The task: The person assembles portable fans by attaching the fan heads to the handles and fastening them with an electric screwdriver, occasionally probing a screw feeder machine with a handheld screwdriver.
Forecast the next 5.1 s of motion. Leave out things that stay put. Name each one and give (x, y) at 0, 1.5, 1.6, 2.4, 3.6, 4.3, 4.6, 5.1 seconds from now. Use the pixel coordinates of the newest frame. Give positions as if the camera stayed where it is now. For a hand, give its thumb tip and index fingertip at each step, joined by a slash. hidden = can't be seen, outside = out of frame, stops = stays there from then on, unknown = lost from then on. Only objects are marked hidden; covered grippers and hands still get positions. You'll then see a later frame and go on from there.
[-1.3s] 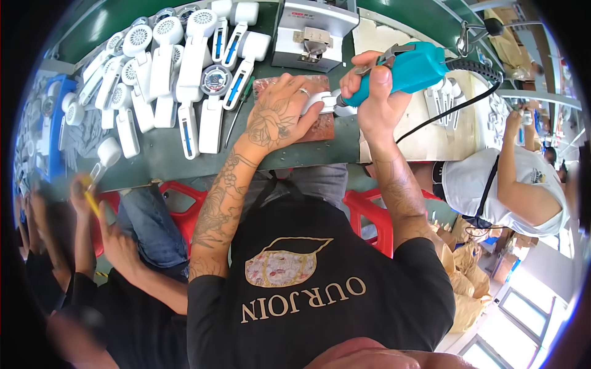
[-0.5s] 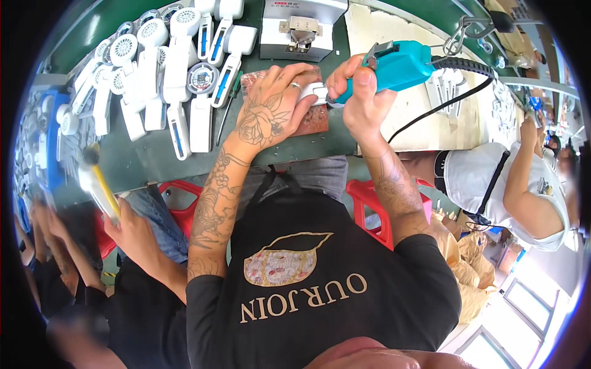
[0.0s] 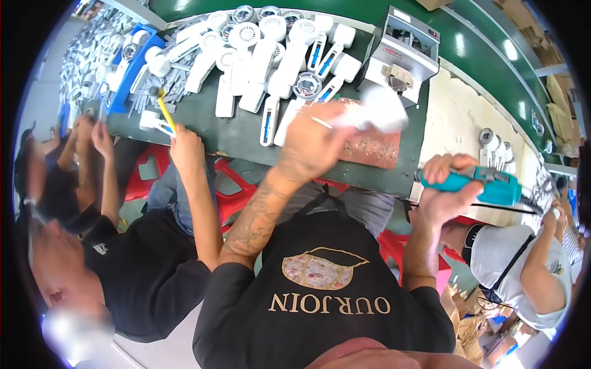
teal electric screwdriver: (473, 184) (473, 185) (474, 184) (489, 245) (489, 227) (474, 213) (489, 195) (448, 65)
white portable fan: hidden (406, 140) (403, 139) (495, 184) (467, 154) stops
white portable fan: hidden (494, 153) (494, 153) (494, 153) (494, 153) (426, 127) (400, 131) (392, 137)
left hand: (347, 130)/(341, 110) (400, 147)/(398, 134) (396, 146)/(394, 133) (491, 187)/(488, 177) (438, 160)/(455, 152) (425, 141)/(422, 127) (395, 142)/(395, 130) (392, 146)/(392, 123)
right hand: (486, 193)/(454, 159) (466, 188)/(448, 160) (467, 185)/(448, 155) (484, 247)/(476, 214) (485, 232)/(477, 206) (468, 213)/(457, 188) (492, 202)/(468, 152) (436, 49)/(417, 51)

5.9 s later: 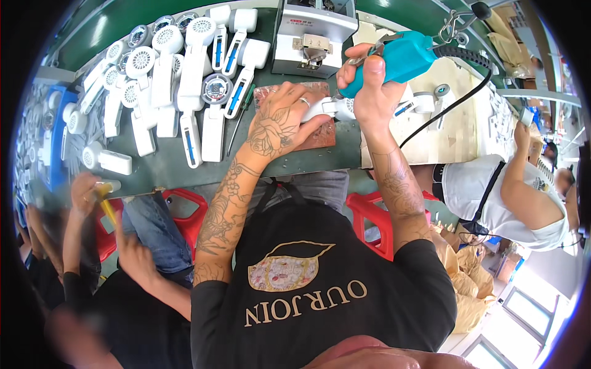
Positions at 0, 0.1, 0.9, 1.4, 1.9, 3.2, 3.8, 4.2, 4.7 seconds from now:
teal electric screwdriver: (392, 63) (387, 63) (397, 81) (407, 86) (399, 86) (408, 87) (411, 99) (403, 100) (411, 93)
white portable fan: (329, 108) (329, 108) (328, 118) stops
left hand: (327, 120)/(320, 96) (327, 121)/(321, 96) (318, 113)/(322, 99) (314, 107)/(321, 96) (308, 104)/(312, 92) (321, 127)/(322, 102) (329, 120)/(322, 104) (323, 120)/(321, 106) (328, 129)/(322, 106)
right hand: (374, 54)/(349, 54) (372, 55)/(348, 57) (413, 84)/(355, 58) (424, 93)/(365, 60) (402, 98)/(352, 59) (402, 90)/(366, 65) (413, 108)/(370, 69) (408, 113)/(359, 78) (406, 97)/(371, 69)

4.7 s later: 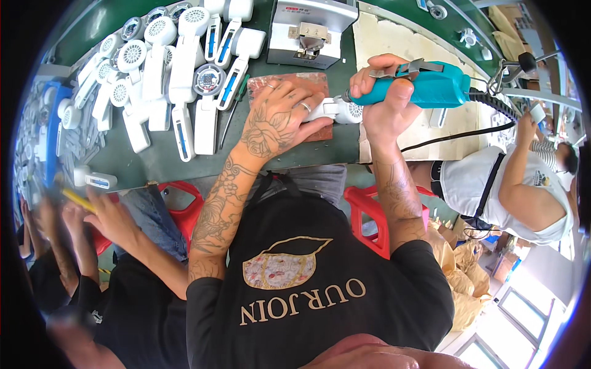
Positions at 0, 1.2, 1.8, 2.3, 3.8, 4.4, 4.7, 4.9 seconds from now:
teal electric screwdriver: (413, 86) (375, 11) (409, 75) (396, 85) (413, 164) (431, 111) (373, 5) (357, 2)
white portable fan: hidden hidden (361, 63) (361, 63) (368, 71) (329, 104) (322, 104) (322, 101)
left hand: (325, 121)/(318, 98) (324, 112)/(318, 91) (320, 110)/(317, 91) (321, 111)/(321, 90) (369, 91)/(348, 75) (314, 106)/(313, 93) (322, 111)/(319, 86) (324, 110)/(321, 83)
right hand: (408, 91)/(371, 60) (352, 2)/(332, 2) (394, 68)/(362, 58) (373, 85)/(355, 83) (395, 173)/(386, 137) (428, 116)/(380, 88) outside/(330, 1) outside/(318, 4)

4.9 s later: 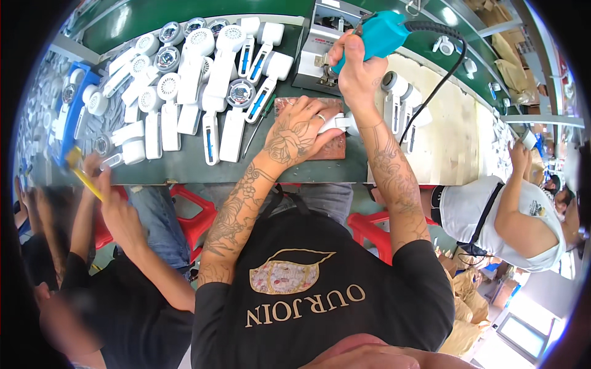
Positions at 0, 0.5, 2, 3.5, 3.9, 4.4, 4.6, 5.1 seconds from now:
teal electric screwdriver: (372, 39) (401, 80) (409, 93) (436, 180) (437, 187) (428, 94) (392, 47) (379, 54)
white portable fan: (391, 98) (391, 98) (391, 98) (391, 98) (392, 92) (344, 128) (338, 129) (335, 124)
left hand: (338, 132)/(337, 108) (336, 133)/(336, 109) (329, 127)/(336, 107) (343, 90)/(326, 72) (388, 105)/(381, 91) (333, 128)/(332, 117) (338, 136)/(336, 116) (338, 135)/(335, 112)
right hand: (349, 35)/(340, 38) (385, 75)/(364, 71) (398, 91)/(371, 81) (442, 191)/(410, 162) (436, 196)/(410, 167) (423, 95)/(392, 71) (374, 43)/(354, 36) (361, 49)/(346, 55)

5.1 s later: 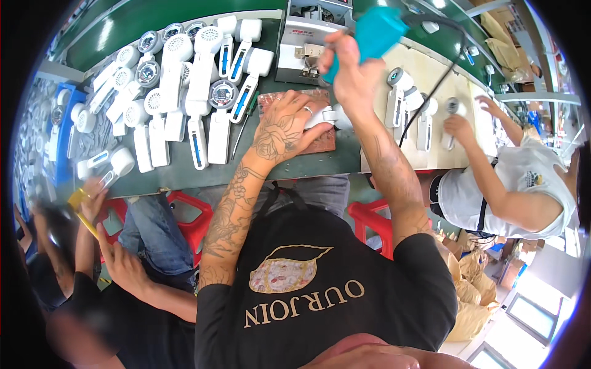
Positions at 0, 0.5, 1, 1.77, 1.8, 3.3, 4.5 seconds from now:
teal electric screwdriver: (368, 41) (383, 73) (384, 57) (401, 88) (402, 90) (432, 169) (439, 130)
white portable fan: (396, 95) (396, 95) (396, 95) (396, 95) (396, 95) (396, 95) (339, 115)
left hand: (330, 127)/(326, 104) (332, 129)/(324, 106) (330, 125)/(322, 104) (323, 121)/(325, 105) (323, 121)/(324, 105) (185, 56)/(173, 44) (328, 124)/(329, 108)
right hand: (347, 36)/(332, 44) (361, 68)/(353, 72) (359, 48)/(345, 56) (387, 81)/(364, 76) (387, 84)/(363, 78) (433, 181)/(402, 152) (435, 140)/(399, 106)

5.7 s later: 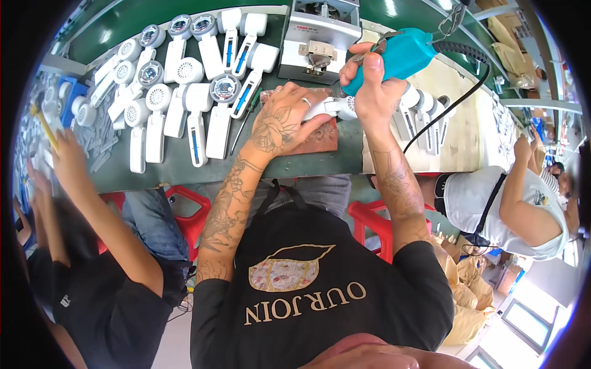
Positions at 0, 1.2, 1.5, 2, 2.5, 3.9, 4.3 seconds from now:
teal electric screwdriver: (392, 59) (360, 28) (400, 68) (387, 80) (423, 136) (415, 157) (406, 124)
white portable fan: (331, 107) (325, 108) (328, 108) (327, 106) (324, 123) (170, 57) hidden
white portable fan: (408, 111) (408, 111) (408, 111) (408, 111) (408, 111) (358, 104) (326, 125)
left hand: (327, 119)/(327, 94) (324, 115)/(325, 95) (323, 115)/(326, 95) (323, 115)/(325, 94) (318, 127)/(314, 113) (332, 124)/(335, 103) (308, 138)/(306, 122)
right hand: (370, 51)/(354, 51) (332, 25)/(326, 29) (379, 59)/(358, 58) (365, 77)/(354, 79) (427, 135)/(395, 114) (400, 161)/(381, 135) (377, 117)/(380, 104)

